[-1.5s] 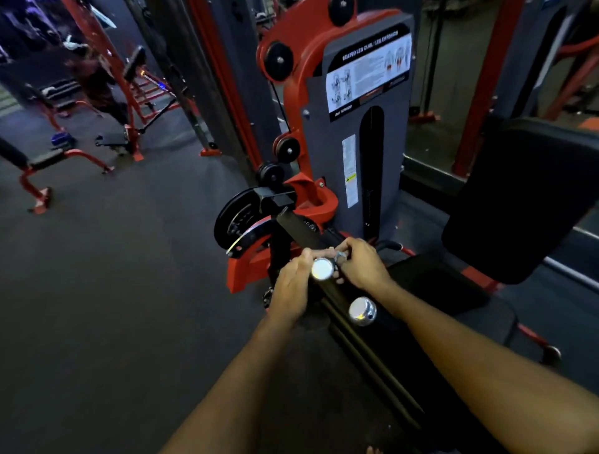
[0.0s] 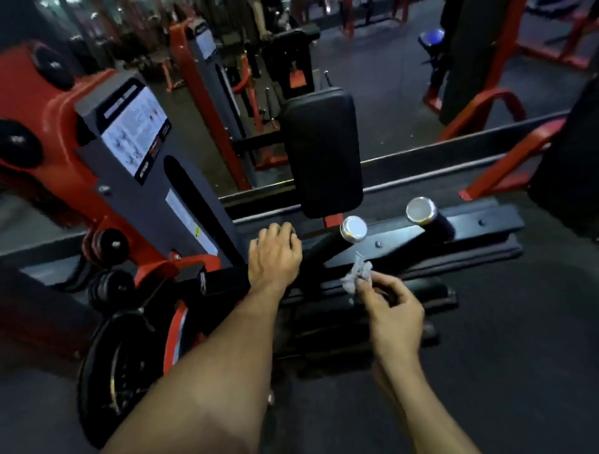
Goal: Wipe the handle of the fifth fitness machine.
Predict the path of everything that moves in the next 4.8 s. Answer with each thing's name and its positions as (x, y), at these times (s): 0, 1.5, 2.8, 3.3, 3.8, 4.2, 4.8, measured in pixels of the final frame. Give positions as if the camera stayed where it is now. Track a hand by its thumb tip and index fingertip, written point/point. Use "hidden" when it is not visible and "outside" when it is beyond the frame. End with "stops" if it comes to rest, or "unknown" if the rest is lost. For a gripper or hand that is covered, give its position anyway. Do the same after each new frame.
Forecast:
crumpled white wipe: (357, 274) (359, 245) (354, 248) (356, 247) (337, 256) (324, 262) (339, 221)
left hand: (292, 236)/(287, 241) (298, 232)/(299, 238) stops
right hand: (360, 282)/(363, 276) (366, 243)/(365, 224) (362, 245)/(350, 237) (367, 234)/(354, 231) (328, 265)/(316, 266) (341, 257)/(333, 252) (356, 234)/(337, 227)

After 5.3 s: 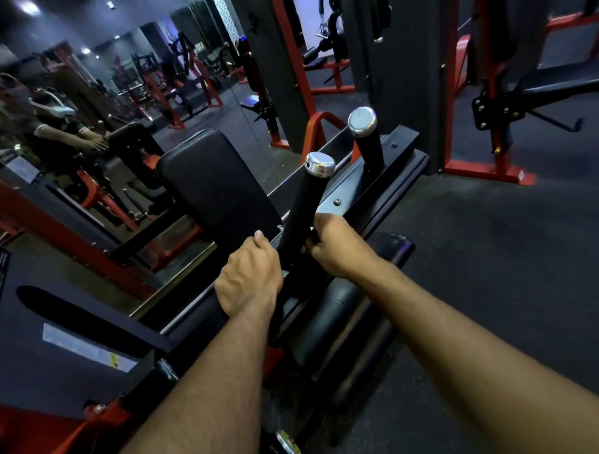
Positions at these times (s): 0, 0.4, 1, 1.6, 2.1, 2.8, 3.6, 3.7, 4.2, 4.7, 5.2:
crumpled white wipe: (298, 176) (298, 174) (298, 170) (306, 159) (313, 148) (326, 195) (342, 251) (380, 249) (429, 196) (386, 161) (382, 136)
left hand: (256, 231)/(260, 250) (256, 231)/(258, 248) (255, 230)/(259, 246) (256, 231)/(259, 249) (256, 229)/(260, 247) (257, 228)/(258, 248) (270, 227)/(273, 245) (262, 225)/(271, 232) (396, 147)/(387, 116) (374, 82)/(381, 90) (375, 82)/(374, 77)
right hand: (312, 242)/(302, 241) (319, 217)/(306, 227) (327, 196)/(301, 181) (307, 248)/(299, 248) (335, 171)/(312, 160) (298, 250)/(294, 245) (356, 262)/(341, 258) (392, 259)/(374, 257) (436, 206)/(431, 200) (387, 170)/(390, 156) (380, 138)/(380, 137)

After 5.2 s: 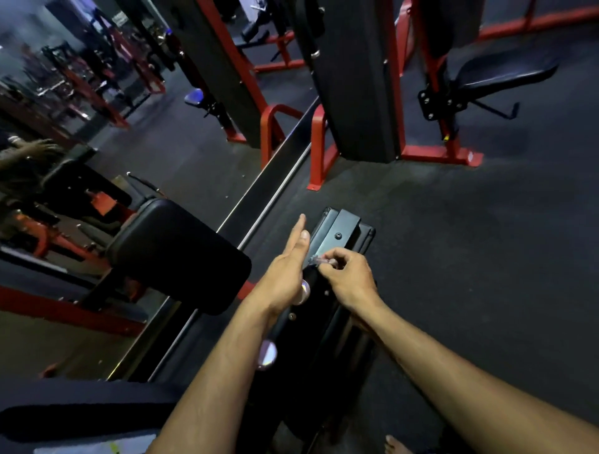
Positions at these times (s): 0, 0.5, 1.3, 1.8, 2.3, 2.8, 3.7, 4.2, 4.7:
crumpled white wipe: (321, 261) (325, 273) (336, 255) (323, 268) hidden hidden (294, 285) (292, 267) (290, 250)
left hand: (303, 231)/(303, 211) (310, 231)/(318, 214) (314, 240)/(321, 222) (299, 241)/(288, 226) (284, 246)/(272, 234) (260, 241)/(243, 242) (219, 287)/(216, 296) (217, 296)/(216, 296) (220, 300)/(218, 306)
right hand: (319, 261)/(319, 264) (327, 284)/(323, 276) (333, 265)/(326, 261) (326, 269)/(307, 265) (299, 267)/(293, 276) (282, 291)/(292, 314) (273, 293)/(299, 309) (307, 274)/(313, 295) (290, 247)/(288, 258)

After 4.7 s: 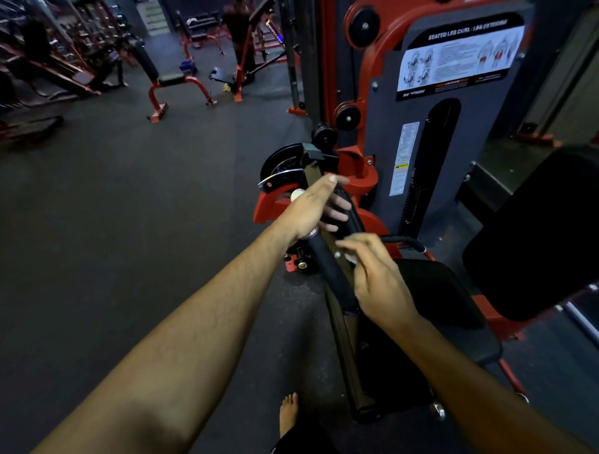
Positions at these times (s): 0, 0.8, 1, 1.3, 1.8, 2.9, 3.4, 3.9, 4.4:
crumpled white wipe: (351, 257) (338, 248) (335, 245) (330, 242) hidden (417, 314) (438, 276) (329, 240) (382, 291)

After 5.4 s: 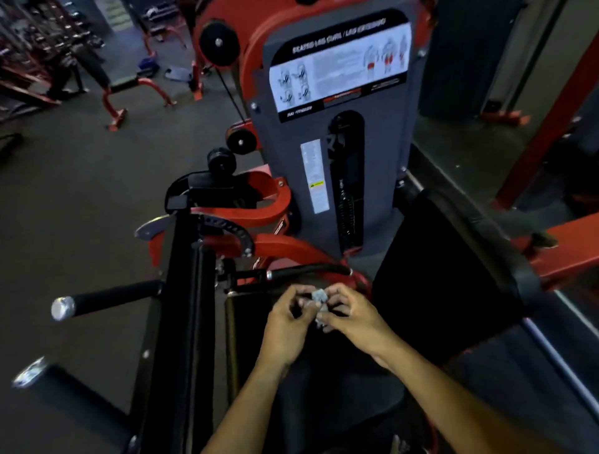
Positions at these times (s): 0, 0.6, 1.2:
crumpled white wipe: (320, 304) (328, 315) (301, 269)
left hand: (315, 307)/(318, 296) (287, 306)/(278, 290) (279, 289)/(265, 267)
right hand: (320, 316)/(321, 303) (334, 322)/(326, 317) (303, 270)/(303, 263)

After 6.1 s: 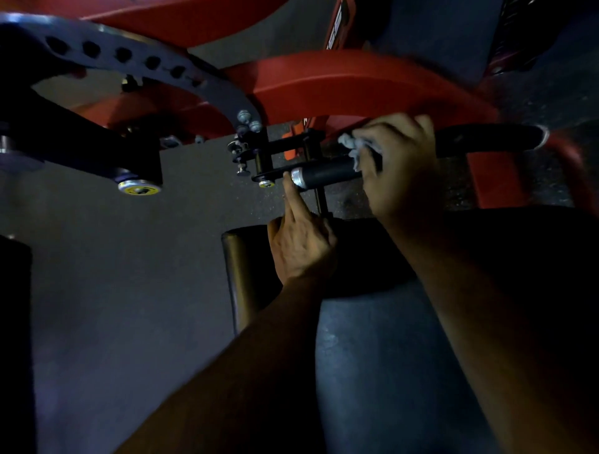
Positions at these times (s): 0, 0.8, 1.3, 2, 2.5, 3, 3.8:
crumpled white wipe: hidden hidden hidden (321, 159) (326, 163) (341, 161) (367, 155)

